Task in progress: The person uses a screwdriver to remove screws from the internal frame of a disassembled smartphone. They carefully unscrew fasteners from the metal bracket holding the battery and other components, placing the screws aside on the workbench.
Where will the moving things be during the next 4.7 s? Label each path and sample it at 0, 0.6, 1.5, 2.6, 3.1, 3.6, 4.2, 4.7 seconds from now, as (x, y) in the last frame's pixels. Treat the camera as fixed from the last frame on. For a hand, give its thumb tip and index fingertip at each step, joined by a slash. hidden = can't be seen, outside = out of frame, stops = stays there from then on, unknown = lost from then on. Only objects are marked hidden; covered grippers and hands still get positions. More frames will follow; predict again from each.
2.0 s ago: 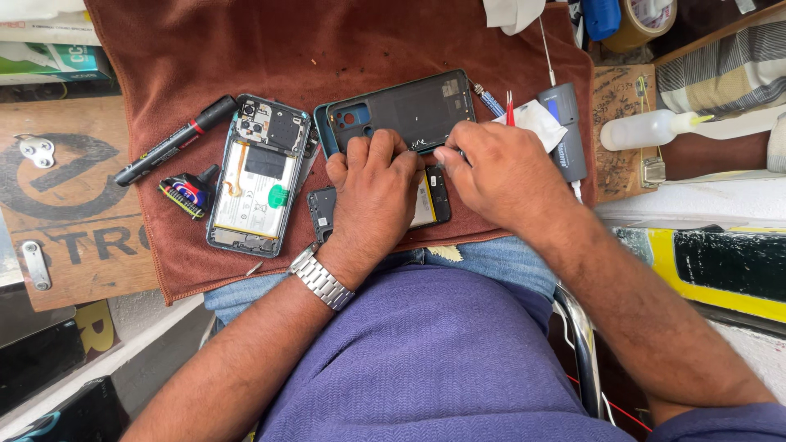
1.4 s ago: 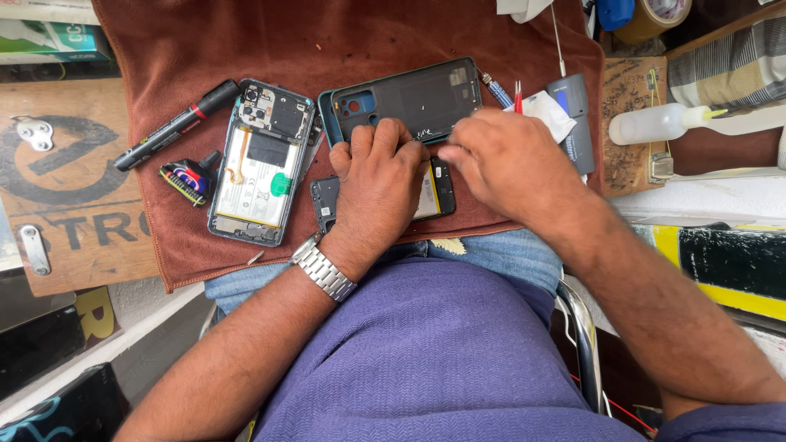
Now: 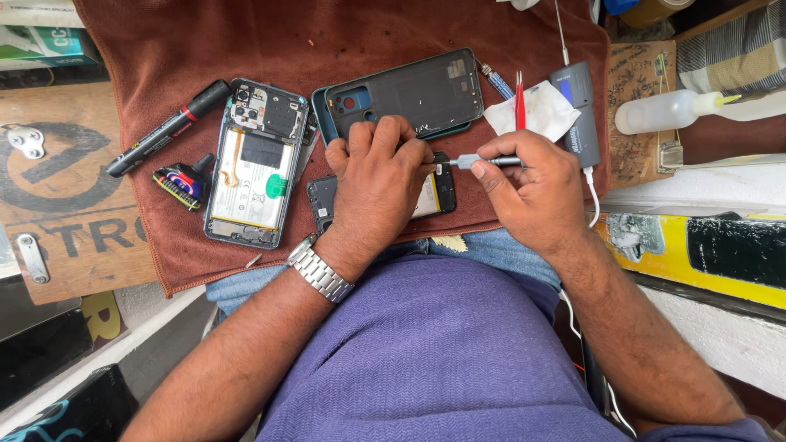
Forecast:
small grey precision screwdriver: (484, 161) (475, 178) hidden hidden (438, 170) hidden hidden (472, 168)
left hand: (431, 170)/(426, 161) (445, 211)/(437, 179) (414, 135)/(413, 127) (422, 155)/(406, 156) (420, 175)/(420, 169) (423, 176)/(422, 170) (423, 175)/(421, 172) (429, 183)/(423, 171)
right hand: (480, 163)/(485, 153) (471, 183)/(476, 179) (465, 201)/(443, 152) (446, 182)/(454, 164) (443, 180)/(448, 173) (439, 182)/(459, 182) (439, 179)/(457, 176) (466, 176)/(470, 159)

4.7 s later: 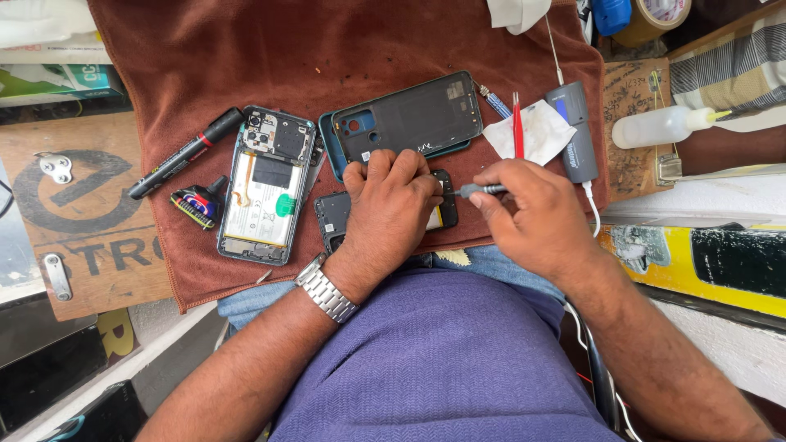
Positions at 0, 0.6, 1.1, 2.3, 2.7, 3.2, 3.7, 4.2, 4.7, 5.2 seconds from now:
small grey precision screwdriver: (481, 189) (481, 199) (491, 223) (481, 220) (473, 228) (475, 224) (475, 221) (472, 220) (468, 217) (494, 208)
left hand: (439, 203)/(433, 192) (445, 205)/(437, 198) (456, 226)/(452, 222) (453, 223)/(456, 209) (418, 169)/(412, 163) (418, 141)/(420, 145) (421, 148)/(420, 144) (422, 133)/(408, 125) (441, 208)/(440, 204) (445, 214)/(439, 208)
right hand: (476, 197)/(480, 180) (500, 211)/(485, 206) (492, 232)/(490, 218) (482, 229)/(478, 198) (488, 249)/(470, 212) (476, 244)/(473, 191) (469, 231)/(477, 198) (472, 230)/(470, 204) (468, 227)/(468, 209) (487, 208)/(494, 195)

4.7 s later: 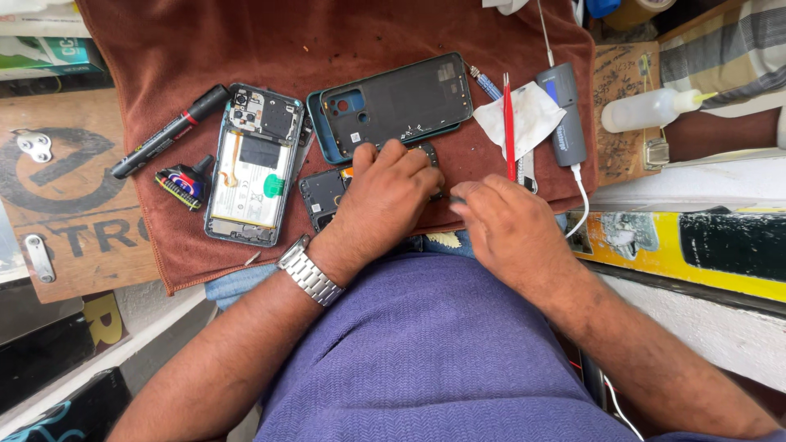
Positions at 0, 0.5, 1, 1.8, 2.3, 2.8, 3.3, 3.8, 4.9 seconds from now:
small grey precision screwdriver: (459, 200) (486, 190) (476, 198) (445, 203) (449, 204) (452, 204) (447, 205) (443, 201) (485, 180)
left hand: (433, 193)/(432, 188) (436, 198)/(431, 192) (439, 210)/(435, 197) (415, 190)/(411, 174) (402, 127)/(402, 128) (400, 119)/(397, 115) (416, 135)/(402, 129) (426, 190)/(424, 184) (434, 196)/(426, 191)
right hand: (460, 210)/(460, 192) (478, 191)/(486, 177) (472, 208)/(473, 194) (463, 225)/(446, 187) (454, 217)/(451, 168) (445, 213)/(454, 182) (444, 215)/(445, 184) (453, 218)/(441, 173) (482, 179)/(484, 162)

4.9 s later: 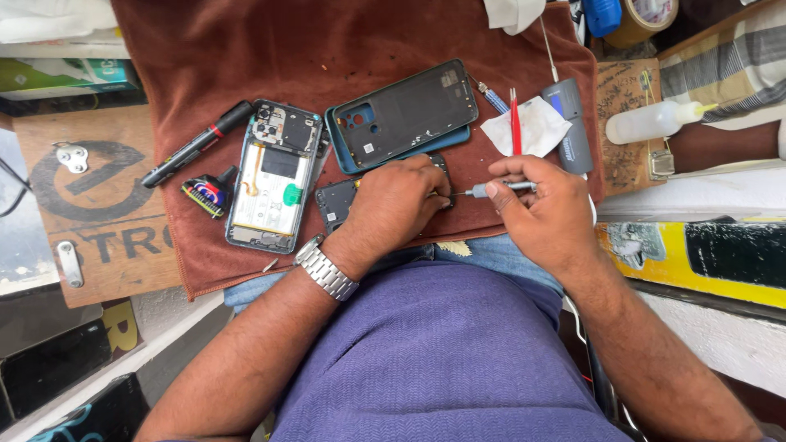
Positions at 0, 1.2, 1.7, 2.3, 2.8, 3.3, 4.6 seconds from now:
small grey precision screwdriver: (496, 188) (475, 173) (472, 176) (467, 179) (469, 174) hidden (491, 177)
left hand: (447, 203)/(439, 198) (445, 204)/(442, 173) (414, 138)/(406, 137) (412, 136)/(410, 137) (424, 135)/(412, 132) (410, 142)/(412, 139) (400, 141)/(401, 137)
right hand: (493, 187)/(495, 171) (461, 177)/(464, 156) (480, 187)/(467, 143) (472, 184)/(461, 158) (467, 183)/(462, 136) (463, 178)/(461, 153) (485, 170)/(494, 148)

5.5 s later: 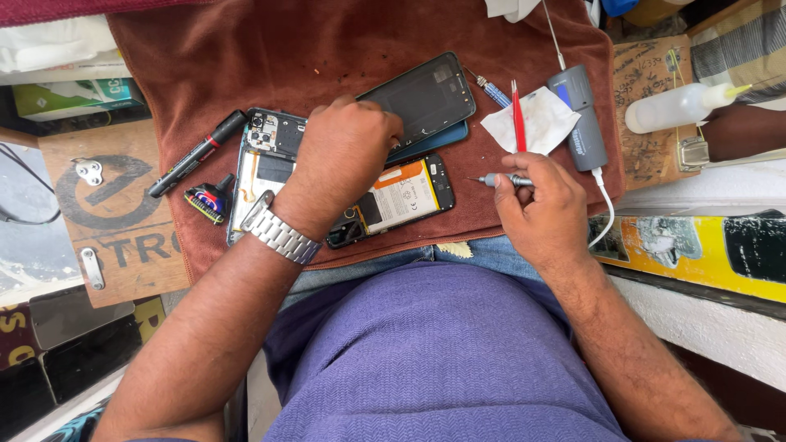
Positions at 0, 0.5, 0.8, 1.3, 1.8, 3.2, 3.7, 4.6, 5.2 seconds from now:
small grey precision screwdriver: (504, 180) (505, 179) (493, 168) (486, 169) (478, 156) (438, 136) (433, 142) (437, 155) (461, 161)
left hand: (392, 138)/(387, 140) (407, 144)/(396, 138) (421, 168)/(425, 162) (427, 173)/(424, 164) (433, 172)/(430, 161) (407, 134)/(416, 133) (420, 135)/(406, 139) (427, 183)/(423, 179) (428, 181)/(422, 178)
right hand: (498, 178)/(507, 159) (500, 177)/(507, 160) (488, 170)/(492, 153) (481, 174)/(485, 156) (472, 162)/(474, 139) (443, 156)/(458, 136) (441, 157)/(439, 134) (447, 168)/(434, 143) (444, 165)/(452, 158)

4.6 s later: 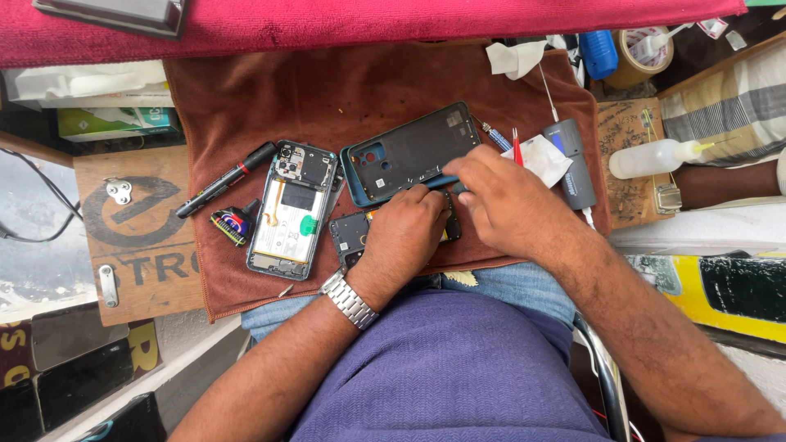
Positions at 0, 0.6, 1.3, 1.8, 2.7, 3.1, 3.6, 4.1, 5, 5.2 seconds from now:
small grey precision screwdriver: (458, 188) (477, 194) (497, 200) (487, 210) hidden hidden hidden hidden (503, 185) hidden
opened black smartphone with orange-and-white battery: (395, 228) (396, 229) (399, 228) (399, 221) (411, 220) (411, 220) (411, 220) (425, 198) (417, 216) (417, 216)
left hand: (443, 214)/(440, 210) (444, 212)/(438, 209) (453, 213)/(442, 210) (463, 241)/(461, 208) (445, 183)/(443, 176) (436, 163)/(435, 163) (447, 162)/(435, 162) (438, 210)/(432, 196) (436, 196)/(431, 190) (404, 167)/(399, 168)
right hand: (467, 200)/(456, 177) (461, 197)/(468, 192) (491, 194)/(492, 190) (489, 216)/(481, 204) (485, 205)/(480, 174) (484, 218)/(466, 185) (478, 211)/(485, 179) (473, 198)/(478, 184) (492, 183)/(496, 153) (473, 223)/(462, 191)

